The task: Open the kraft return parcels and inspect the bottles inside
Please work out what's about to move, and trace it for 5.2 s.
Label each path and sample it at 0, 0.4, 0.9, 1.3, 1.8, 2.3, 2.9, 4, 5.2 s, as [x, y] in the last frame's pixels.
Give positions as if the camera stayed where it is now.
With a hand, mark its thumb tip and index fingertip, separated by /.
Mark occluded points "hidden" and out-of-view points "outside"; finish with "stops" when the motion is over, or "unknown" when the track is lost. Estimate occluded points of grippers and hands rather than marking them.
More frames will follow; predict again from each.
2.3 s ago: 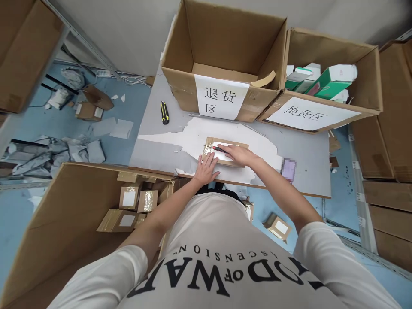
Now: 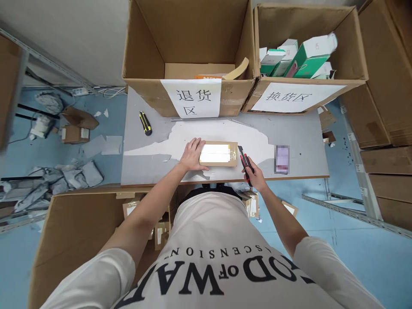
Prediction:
red and black utility knife: [246, 165] [246, 164] [247, 167] [246, 181] [250, 171] [244, 152] [230, 132] [240, 147] [244, 163]
left hand: [209, 170]/[205, 141] [209, 170]/[205, 142] [210, 169]/[205, 143] [210, 169]/[205, 142] [194, 140]/[195, 137] [192, 154]/[192, 151] [202, 175]/[202, 171] [189, 153]/[188, 153] [213, 166]/[211, 140]
right hand: [246, 166]/[248, 156] [246, 165]/[249, 156] [247, 168]/[247, 157] [247, 182]/[244, 172] [253, 171]/[249, 169] [246, 148]/[244, 149] [234, 130]/[233, 132] [244, 143]/[243, 145] [244, 164]/[244, 153]

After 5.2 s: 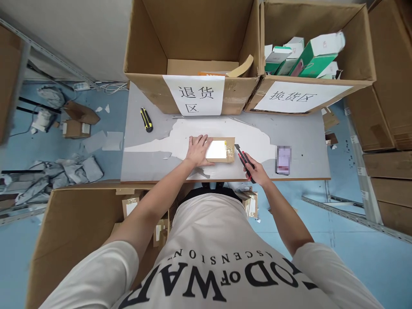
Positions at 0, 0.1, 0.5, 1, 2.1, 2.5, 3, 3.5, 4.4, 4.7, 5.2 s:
small kraft parcel box: [217, 149] [217, 150] [217, 150] [218, 150] [210, 150] [212, 147] [210, 147] [210, 148] [209, 154] [211, 148] [210, 153]
red and black utility knife: [245, 163] [246, 163] [245, 171] [257, 170] [228, 178] stops
left hand: [213, 165]/[212, 139] [213, 165]/[212, 139] [214, 164]/[212, 138] [214, 165]/[212, 138] [216, 180]/[211, 158] unknown
right hand: [245, 164]/[246, 153] [246, 164]/[246, 153] [246, 173]/[244, 162] [255, 174]/[257, 162] [220, 143]/[217, 139] [218, 128]/[226, 129] [214, 159]/[212, 147] [217, 164]/[219, 164] [225, 169]/[219, 169] [215, 157]/[216, 158] [220, 164]/[239, 142]

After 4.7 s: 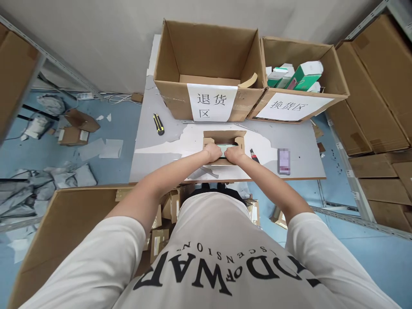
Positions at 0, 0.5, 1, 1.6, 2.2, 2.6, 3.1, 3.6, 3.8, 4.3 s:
small kraft parcel box: [223, 146] [223, 149] [224, 149] [221, 150] [223, 150] [221, 149] [202, 126] [203, 121] stops
green and white product box: [224, 150] [224, 150] [222, 149] [218, 148] [220, 146] [221, 142] [252, 132] [230, 158] [232, 156] [234, 157]
left hand: [220, 158]/[219, 160] [216, 166]/[201, 140] [216, 164]/[208, 144] [221, 170]/[218, 160] [222, 171]/[218, 161] [220, 167]/[216, 158] [203, 145]/[199, 137] [228, 171]/[224, 149] [232, 169]/[226, 147] [233, 171]/[230, 149]
right hand: [226, 155]/[226, 157] [231, 162]/[247, 142] [238, 152]/[235, 147] [237, 154]/[232, 146] [227, 154]/[230, 146] [228, 147]/[232, 140] [262, 144]/[268, 133] [232, 167]/[228, 158] [232, 167]/[229, 155] [238, 145]/[237, 140]

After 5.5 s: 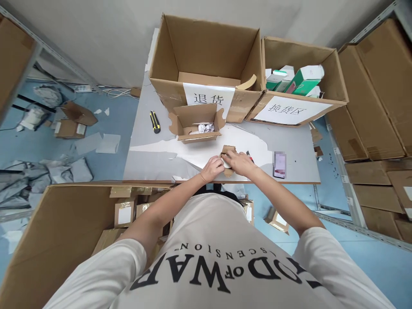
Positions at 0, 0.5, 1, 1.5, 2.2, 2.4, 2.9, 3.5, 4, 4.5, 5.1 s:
green and white product box: [228, 161] [224, 163] [228, 164] [224, 159] [225, 154] stops
cream white bottle: hidden [228, 158] [237, 152] [246, 135] [239, 131] [232, 136] [235, 154] [241, 143] [237, 147] [243, 147] [242, 148]
left hand: [224, 167]/[222, 172] [225, 171]/[221, 157] [228, 171]/[223, 153] [222, 170]/[218, 152] [229, 151]/[229, 136] [229, 146]/[232, 137] [228, 157]/[232, 148] [228, 165]/[229, 157] [239, 176]/[220, 159] [227, 166]/[239, 168] [238, 177]/[223, 160]
right hand: [230, 162]/[223, 157] [234, 167]/[224, 153] [243, 161]/[236, 146] [257, 145]/[249, 122] [258, 152]/[260, 141] [236, 164]/[248, 151] [246, 126]/[242, 124] [250, 127]/[248, 108] [251, 134]/[254, 122] [262, 133]/[256, 118] [262, 126]/[256, 118]

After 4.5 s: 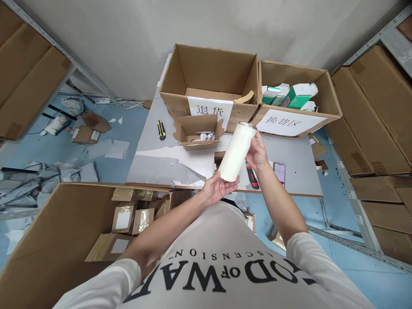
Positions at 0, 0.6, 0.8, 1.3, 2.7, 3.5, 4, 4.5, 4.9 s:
green and white product box: [219, 159] [219, 159] [219, 159] [219, 159] [220, 163] stops
cream white bottle: [237, 152] [236, 153] [236, 153] [238, 154] [228, 158] [221, 166] [221, 167] hidden hidden
left hand: [221, 170]/[234, 173] [232, 181]/[219, 165] [228, 178]/[222, 165] [226, 175]/[223, 168] [216, 167]/[217, 158] [217, 166]/[214, 165] [216, 167]/[215, 165] [222, 183]/[223, 170] [221, 169]/[218, 162]
right hand: [252, 139]/[249, 126] [252, 132]/[249, 126] [255, 132]/[250, 128] [260, 130]/[247, 126] [232, 163]/[232, 151] [221, 174]/[220, 166] [223, 177]/[220, 168] [223, 182]/[225, 164] [224, 168]/[223, 157]

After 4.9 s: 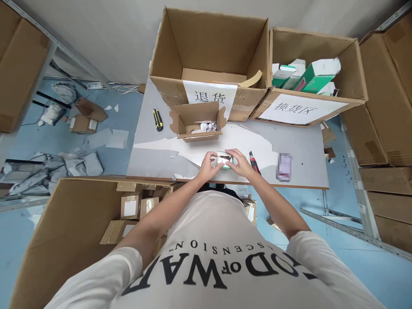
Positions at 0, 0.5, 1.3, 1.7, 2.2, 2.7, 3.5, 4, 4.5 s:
small kraft parcel box: [198, 121] [198, 121] [198, 121] [198, 121] [198, 121] [198, 121] [219, 155] stops
green and white product box: [223, 160] [223, 161] [362, 75] [381, 58] [350, 81] [352, 84] stops
left hand: [223, 164]/[220, 157] [223, 163]/[222, 156] [205, 155]/[203, 152] [205, 162]/[202, 159] [206, 167]/[202, 162] [187, 148]/[180, 142] [200, 155]/[200, 156] [203, 159]/[203, 157] [205, 175]/[206, 171]
right hand: [226, 164]/[225, 151] [223, 170]/[220, 162] [373, 79]/[406, 59] [385, 58]/[405, 51] [336, 95]/[360, 91] unknown

